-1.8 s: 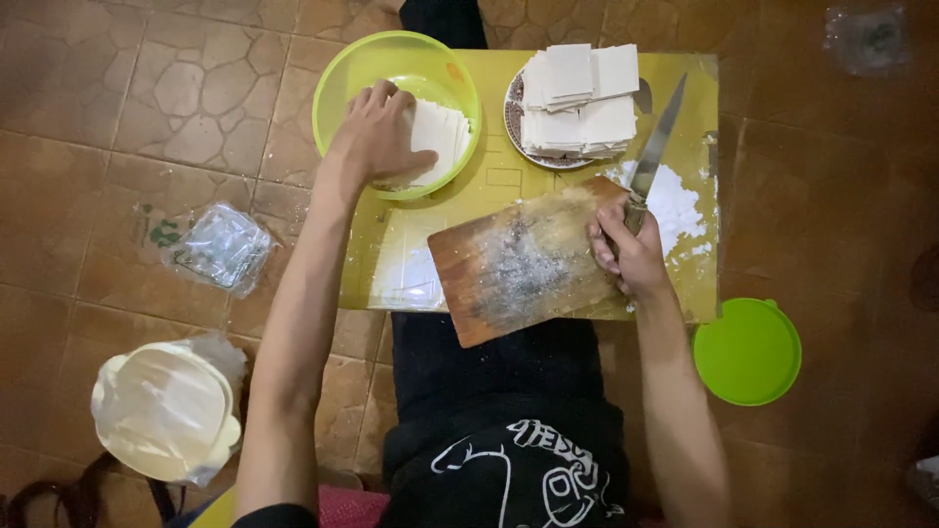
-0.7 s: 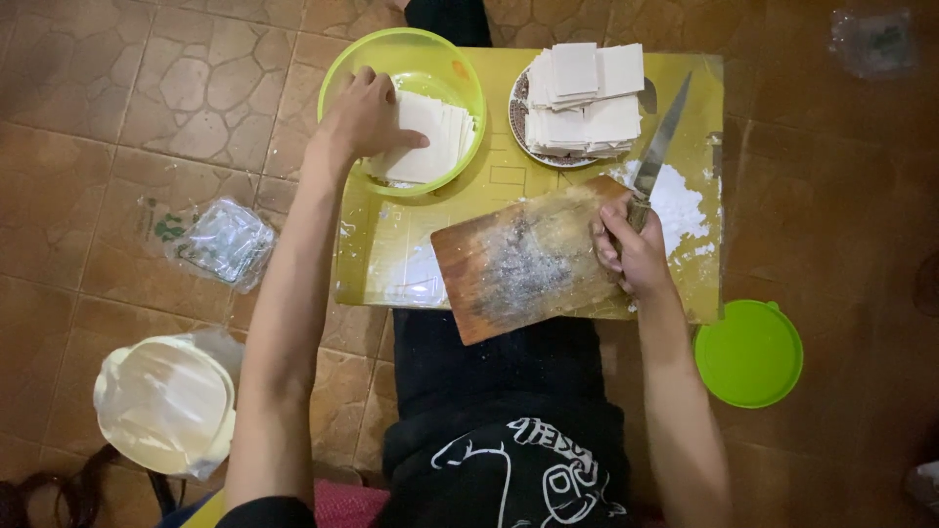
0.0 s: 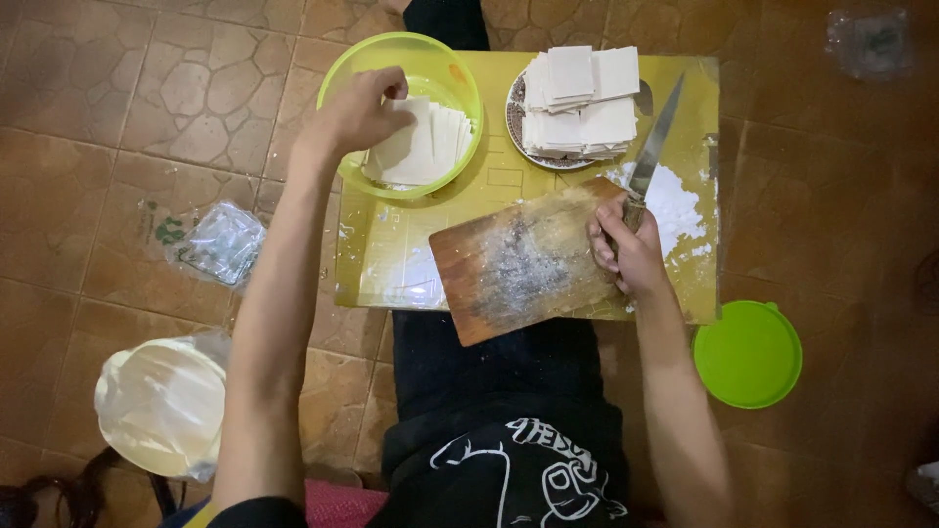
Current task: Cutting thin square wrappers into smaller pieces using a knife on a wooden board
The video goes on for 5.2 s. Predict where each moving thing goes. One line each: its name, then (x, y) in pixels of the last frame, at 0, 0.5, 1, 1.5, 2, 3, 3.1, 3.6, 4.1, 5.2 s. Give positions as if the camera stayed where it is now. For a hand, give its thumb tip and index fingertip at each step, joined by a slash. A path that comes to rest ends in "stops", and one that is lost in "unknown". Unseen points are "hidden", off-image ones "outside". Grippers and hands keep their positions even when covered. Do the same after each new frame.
kitchen knife: (648, 157) (630, 174) (573, 201) (577, 276) (550, 274) (548, 276) (553, 282) (582, 327) (602, 249) (533, 247)
thin stack of white wrappers: (399, 141) (530, 261) (542, 261) (542, 262) (541, 263) (542, 264) (543, 264) (543, 264) (542, 261) (516, 267)
left hand: (409, 117)/(397, 96) (525, 244)/(507, 227) (528, 269)/(522, 243) (529, 300)/(513, 245) (518, 275)/(555, 208) (520, 273)/(553, 215) (519, 273)/(554, 212) (518, 273)/(555, 214) (520, 255)/(534, 213) (484, 236)/(517, 221)
right hand: (602, 209)/(619, 214) (587, 245)/(595, 252) (559, 249)/(580, 235) (584, 311)/(594, 290) (567, 321)/(559, 275) (592, 345)/(563, 282) (600, 359)/(568, 291) (634, 418)/(595, 338) (597, 293)/(621, 293) (520, 300)/(533, 277)

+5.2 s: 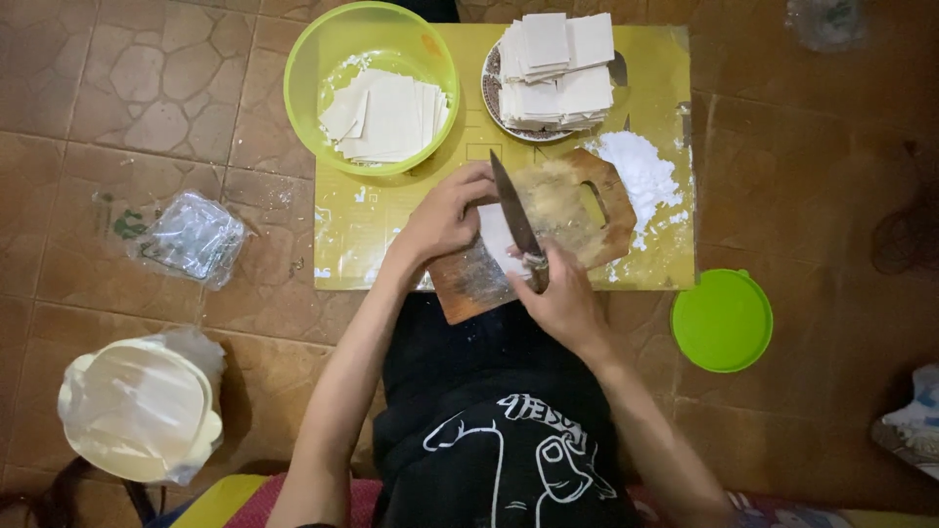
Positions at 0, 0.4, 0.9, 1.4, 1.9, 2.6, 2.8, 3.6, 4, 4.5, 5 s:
kitchen knife: (518, 220) (543, 214) (536, 213) (528, 209) (529, 209) (530, 206) (546, 193) (544, 196) (545, 191) (547, 190) (542, 176)
thin stack of white wrappers: (502, 242) (509, 246) (510, 248) (511, 251) (513, 251) (515, 251) (513, 244) (521, 228) (523, 224) (522, 225) (516, 239)
left hand: (468, 212)/(500, 195) (493, 222)/(494, 197) (504, 244)/(492, 198) (504, 247)/(497, 205) (502, 246)/(495, 194) (506, 237)/(516, 208) (506, 235)/(508, 221) (490, 244)/(515, 217) (487, 243)/(515, 214) (493, 242)/(512, 218) (495, 242)/(499, 227)
right hand: (507, 274)/(519, 252) (507, 276)/(553, 249) (508, 279)/(547, 251) (505, 276)/(541, 245) (505, 273)/(538, 240) (511, 260)/(537, 240) (525, 248)/(544, 233) (545, 233)/(547, 217) (546, 230)/(554, 222) (543, 230)/(549, 217) (542, 222)/(557, 215)

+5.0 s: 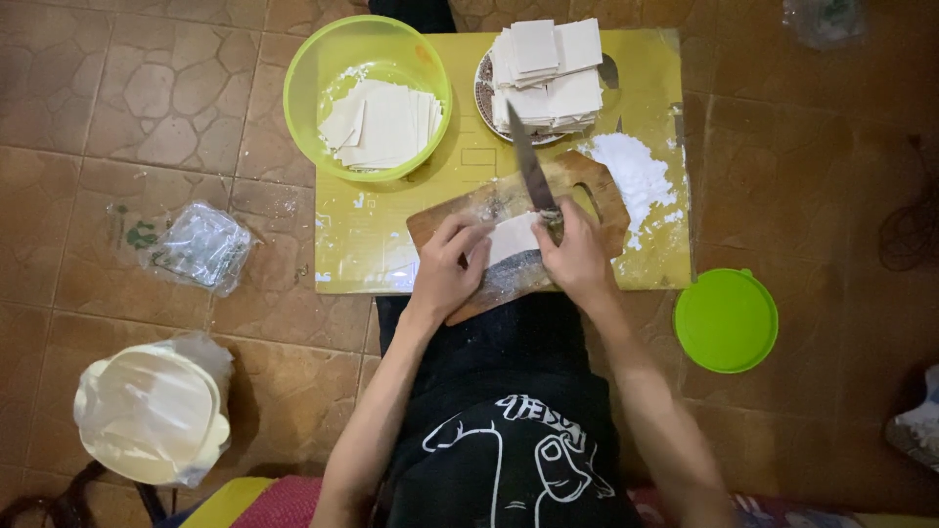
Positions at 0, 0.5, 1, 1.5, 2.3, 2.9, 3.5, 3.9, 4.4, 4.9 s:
kitchen knife: (534, 177) (555, 193) (529, 262) (526, 263) (559, 206) (554, 206) (524, 254) (525, 256) (524, 256) (539, 283)
left hand: (487, 242)/(490, 228) (508, 271)/(501, 227) (507, 264)/(498, 221) (506, 268)/(499, 218) (477, 268)/(467, 248) (499, 270)/(485, 228) (492, 254)/(485, 223) (496, 253)/(536, 212) stops
right hand: (535, 223)/(550, 216) (554, 244)/(574, 225) (549, 309)/(562, 260) (541, 312)/(533, 264) (559, 243)/(568, 238) (557, 246)/(571, 226) (544, 306)/(538, 257) (544, 309)/(532, 259) (551, 316)/(533, 257) (565, 350)/(552, 288)

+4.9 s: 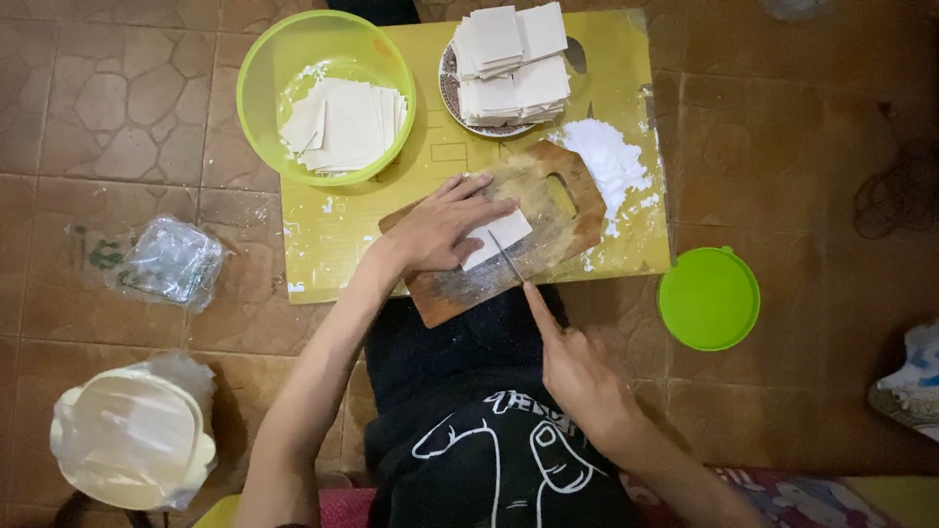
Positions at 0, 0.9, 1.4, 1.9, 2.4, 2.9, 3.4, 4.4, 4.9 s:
kitchen knife: (519, 277) (473, 212) (485, 182) (513, 156) (524, 161) (521, 151) (612, 20) (587, 122) (596, 129)
thin stack of white wrappers: (491, 238) (488, 235) (496, 242) (481, 226) (484, 223) (485, 207) (541, 78) stops
left hand: (474, 248)/(515, 203) (482, 261)/(461, 225) (469, 242)/(462, 227) (461, 225)/(463, 194) (464, 236)/(471, 214) (472, 211)/(472, 177) (512, 125)/(496, 74) (376, 134)/(343, 73) (375, 136)/(325, 85)
right hand: (550, 343)/(532, 281) (515, 246)/(510, 215) (513, 240)/(523, 212) (490, 226)/(511, 209) (496, 225)/(505, 209) (496, 216)/(511, 202) (559, 82)/(583, 69) (551, 177)/(555, 181) (562, 173)/(559, 159)

